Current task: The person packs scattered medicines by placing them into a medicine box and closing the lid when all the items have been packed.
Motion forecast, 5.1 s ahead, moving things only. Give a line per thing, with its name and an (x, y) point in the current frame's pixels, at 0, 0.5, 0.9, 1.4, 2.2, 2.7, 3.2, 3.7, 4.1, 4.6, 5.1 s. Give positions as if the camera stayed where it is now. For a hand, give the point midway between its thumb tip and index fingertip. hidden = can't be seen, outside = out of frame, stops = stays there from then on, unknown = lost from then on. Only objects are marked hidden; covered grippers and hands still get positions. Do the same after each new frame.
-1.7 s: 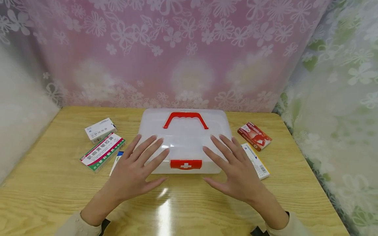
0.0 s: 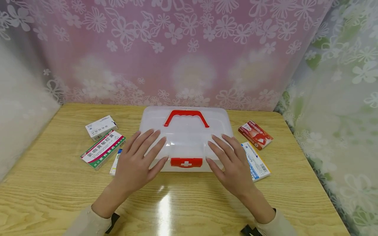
white plastic medicine box with clear lid and red handle: (186, 139) (186, 139) (186, 139) (186, 139) (186, 135) (186, 135) (186, 132) (186, 128) (186, 126) stops
left hand: (170, 148) (156, 144) (153, 147) (152, 141) (151, 122) (149, 112) (148, 99) (141, 85) (141, 82) (144, 80) (150, 87)
right hand: (212, 151) (222, 148) (222, 148) (226, 143) (232, 121) (235, 114) (243, 106) (243, 92) (241, 84) (241, 76) (234, 84)

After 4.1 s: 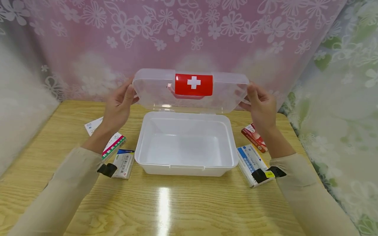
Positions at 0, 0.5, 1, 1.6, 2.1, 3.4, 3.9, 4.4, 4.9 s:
white plastic medicine box with clear lid and red handle: (188, 128) (188, 127) (188, 125) (187, 132) (187, 137) (187, 140) (187, 143) stops
left hand: (141, 81) (145, 79) (151, 86) (153, 94) (153, 101) (153, 106) (153, 108) (153, 107) (147, 106)
right hand: (248, 86) (247, 76) (239, 85) (232, 95) (230, 102) (229, 108) (228, 109) (227, 110) (235, 109)

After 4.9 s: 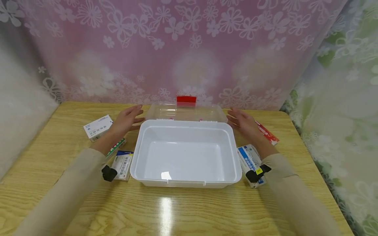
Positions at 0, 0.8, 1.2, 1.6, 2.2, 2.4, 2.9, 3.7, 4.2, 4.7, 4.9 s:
red medicine carton: (266, 134) (266, 134) (266, 134) (266, 134) (266, 134) (257, 138) (257, 137) (256, 137) (256, 137) (257, 136) (257, 133)
left hand: (146, 106) (144, 125) (147, 137) (147, 142) (147, 143) (146, 142) stops
right hand: (236, 109) (243, 117) (244, 124) (248, 126) (257, 126) (258, 127) (257, 131) (257, 133) (256, 133) (257, 131) (258, 128)

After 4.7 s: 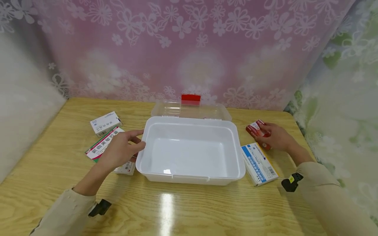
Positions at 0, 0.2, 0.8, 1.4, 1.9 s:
red medicine carton: (262, 134) (263, 131) (261, 114) (233, 96) (201, 96)
right hand: (261, 131) (262, 128) (259, 111) (232, 95) (199, 96)

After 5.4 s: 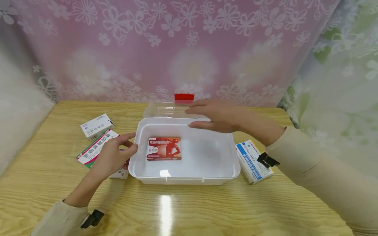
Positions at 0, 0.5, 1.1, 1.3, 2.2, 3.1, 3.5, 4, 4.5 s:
white medicine carton with light blue stripe: (254, 161) (254, 161) (254, 161) (257, 162) (254, 161) (254, 162) (255, 162) (255, 161) (260, 142)
right hand: (192, 121) (247, 124) (256, 147) (252, 154) (247, 157) (247, 157) (248, 156) (251, 154) (258, 136)

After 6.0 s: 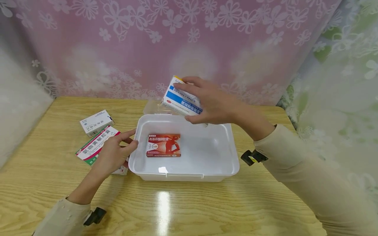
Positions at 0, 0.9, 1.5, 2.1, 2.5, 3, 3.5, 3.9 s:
white medicine carton with light blue stripe: (188, 101) (176, 136) (177, 144) (185, 144) (191, 145) (196, 145) (200, 147) (200, 147)
right hand: (184, 104) (170, 140) (172, 149) (178, 151) (184, 151) (189, 151) (192, 148) (194, 151)

